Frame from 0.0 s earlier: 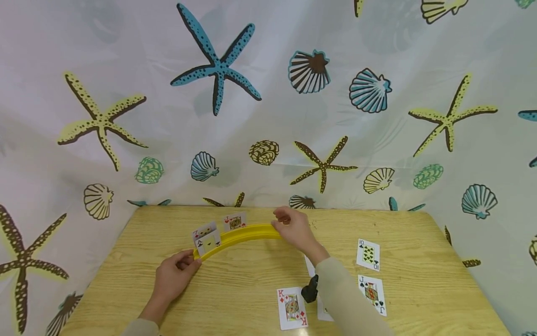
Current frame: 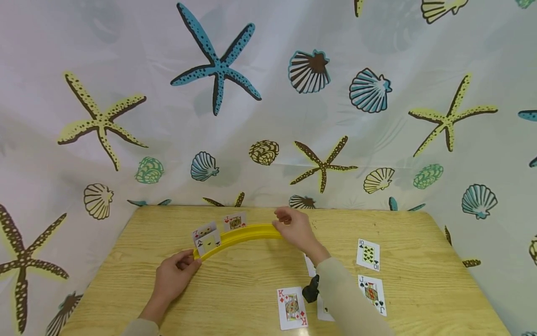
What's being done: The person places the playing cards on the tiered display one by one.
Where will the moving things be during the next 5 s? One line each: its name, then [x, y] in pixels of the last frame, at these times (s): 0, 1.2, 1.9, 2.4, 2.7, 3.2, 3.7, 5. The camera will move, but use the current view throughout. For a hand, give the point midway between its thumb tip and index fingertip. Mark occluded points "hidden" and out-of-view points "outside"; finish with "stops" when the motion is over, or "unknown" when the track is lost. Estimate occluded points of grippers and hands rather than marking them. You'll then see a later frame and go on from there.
six of spades card: [310, 266] [310, 266] [310, 266] [310, 266] [310, 266] [316, 261] [316, 261] [312, 253]
right hand: [259, 213] [281, 221] [293, 228] [297, 236] [297, 240] [298, 243] [298, 244] [298, 231]

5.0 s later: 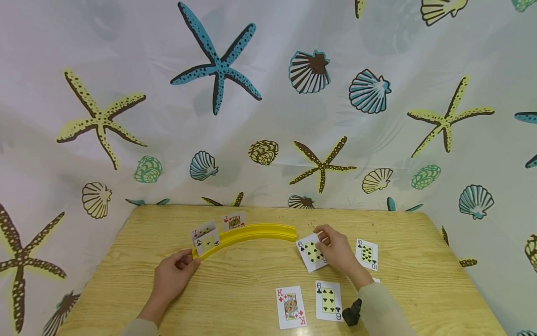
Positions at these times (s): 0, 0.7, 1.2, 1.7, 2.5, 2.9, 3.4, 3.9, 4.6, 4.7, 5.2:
six of spades card: [312, 252] [305, 244] [298, 241] [291, 239] [273, 236] [263, 236] [254, 236] [248, 235] [242, 232] [242, 231] [239, 229]
right hand: [296, 230] [291, 226] [286, 225] [279, 224] [264, 222] [255, 223] [247, 223] [242, 222] [238, 219] stops

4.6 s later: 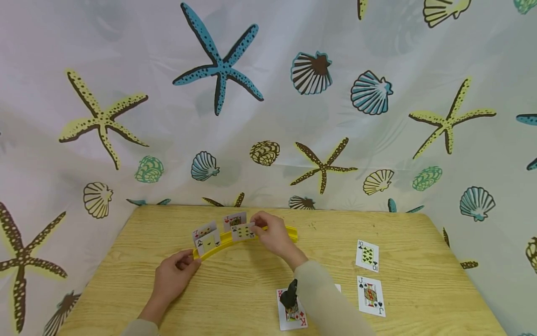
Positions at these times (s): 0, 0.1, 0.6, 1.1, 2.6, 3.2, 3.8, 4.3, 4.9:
right hand: [239, 220] [239, 220] [236, 218] [234, 220] [233, 222] [242, 222] [260, 237] [270, 257] [274, 277]

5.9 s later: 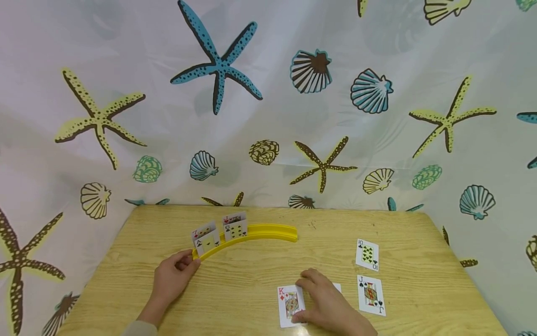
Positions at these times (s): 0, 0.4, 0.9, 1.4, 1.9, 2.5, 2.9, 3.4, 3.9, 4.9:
king of diamonds card: [292, 306] [291, 305] [291, 303] [287, 299] [287, 284] [289, 259] [286, 245] [277, 239] [272, 229] [266, 217]
right hand: [277, 287] [275, 287] [277, 281] [278, 272] [278, 262] [280, 242] [277, 232] [268, 227] [264, 218] [259, 209]

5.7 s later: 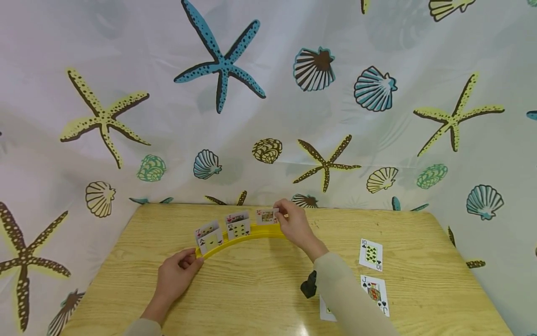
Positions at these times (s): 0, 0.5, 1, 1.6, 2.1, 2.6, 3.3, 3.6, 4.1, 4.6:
right hand: [260, 208] [259, 207] [260, 209] [259, 209] [264, 210] [279, 221] [296, 245] [299, 256] [309, 273] [315, 283]

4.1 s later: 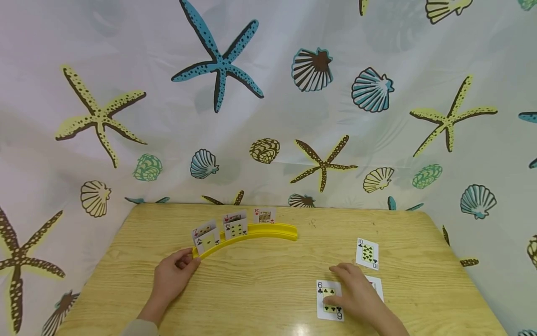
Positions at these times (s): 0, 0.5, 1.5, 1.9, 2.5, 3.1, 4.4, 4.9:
six of clubs card: [330, 301] [330, 301] [330, 298] [329, 295] [325, 278] [314, 268] [290, 245] [281, 236]
right hand: [306, 272] [312, 282] [312, 279] [314, 272] [311, 257] [302, 249] [280, 228] [273, 223]

